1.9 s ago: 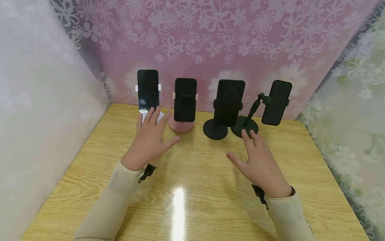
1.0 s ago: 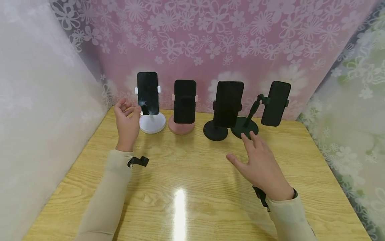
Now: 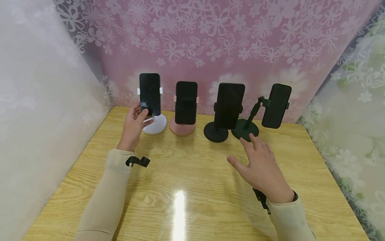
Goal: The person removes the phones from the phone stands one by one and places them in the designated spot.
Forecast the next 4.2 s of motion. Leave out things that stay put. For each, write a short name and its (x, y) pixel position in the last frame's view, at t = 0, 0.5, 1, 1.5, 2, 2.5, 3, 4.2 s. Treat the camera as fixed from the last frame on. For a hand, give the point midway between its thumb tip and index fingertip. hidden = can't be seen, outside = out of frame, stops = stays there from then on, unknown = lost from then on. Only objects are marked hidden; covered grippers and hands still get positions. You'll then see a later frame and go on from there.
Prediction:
white phone stand: (153, 121) (153, 121) (153, 121) (153, 121) (154, 123) (153, 125) (153, 130) (144, 138)
black phone with light blue edges: (150, 94) (150, 94) (150, 94) (150, 94) (150, 95) (151, 98) (151, 104) (153, 111)

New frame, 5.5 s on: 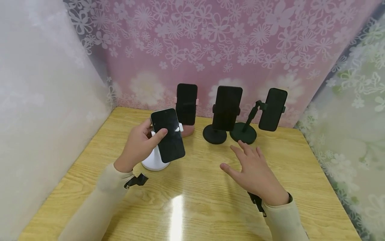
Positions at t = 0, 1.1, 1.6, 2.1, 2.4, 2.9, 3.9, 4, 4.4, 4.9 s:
white phone stand: (155, 155) (190, 172) (192, 172) (193, 170) (192, 170) (191, 169) (191, 165) stops
black phone with light blue edges: (168, 135) (209, 161) (211, 159) (211, 154) stops
left hand: (170, 126) (214, 148) (216, 146) (215, 144) (215, 143) (212, 145) (200, 147) stops
right hand: (229, 155) (239, 140) (232, 149) (231, 147) (228, 148) stops

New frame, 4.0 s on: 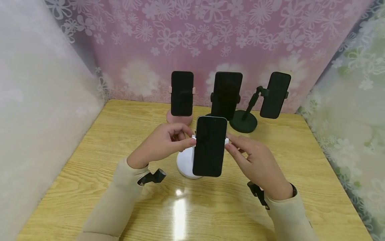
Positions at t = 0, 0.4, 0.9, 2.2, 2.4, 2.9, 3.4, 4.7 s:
right hand: (228, 141) (228, 142) (226, 140) (202, 119) (203, 124) (206, 127) stops

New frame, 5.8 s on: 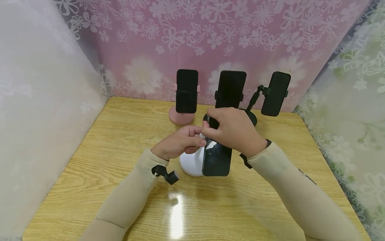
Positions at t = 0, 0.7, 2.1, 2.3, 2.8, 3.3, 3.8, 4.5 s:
black phone with light blue edges: (219, 146) (220, 146) (219, 152) (222, 155) (243, 184) (259, 186) (260, 184) (263, 180)
right hand: (215, 126) (215, 126) (220, 130) (228, 135) (247, 170) (258, 170) (259, 168) (259, 163)

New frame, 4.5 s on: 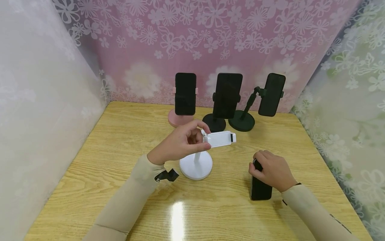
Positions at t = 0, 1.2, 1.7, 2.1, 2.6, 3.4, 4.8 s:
black phone with light blue edges: (262, 179) (262, 174) (262, 170) (262, 168) (263, 168) (253, 150) hidden
left hand: (213, 141) (219, 137) (220, 139) (220, 139) (220, 139) (219, 135) (206, 145)
right hand: (257, 163) (254, 155) (255, 152) (254, 150) (254, 149) (257, 126) (245, 124)

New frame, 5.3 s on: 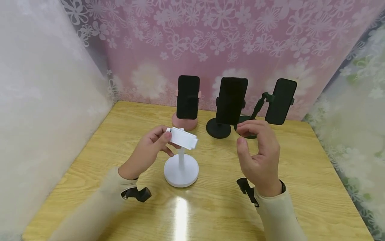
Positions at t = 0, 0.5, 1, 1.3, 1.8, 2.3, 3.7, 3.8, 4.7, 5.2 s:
white phone stand: (181, 158) (150, 138) (145, 113) stops
pink phone stand: (185, 123) (185, 123) (185, 123) (185, 123) (185, 123) (185, 123) (186, 132) (186, 135) (195, 165) (199, 179)
black phone with dark edges: (188, 97) (188, 97) (188, 97) (188, 97) (188, 97) (188, 97) (188, 105) (188, 107) (206, 134) (213, 150)
left hand: (179, 135) (143, 111) (136, 95) (137, 92) (131, 89) (176, 111) (191, 114) (190, 117) (204, 145) (211, 161)
right hand: (244, 134) (245, 134) (242, 133) (241, 128) (238, 124) (226, 127) (217, 124) (215, 122) (222, 141) (228, 156)

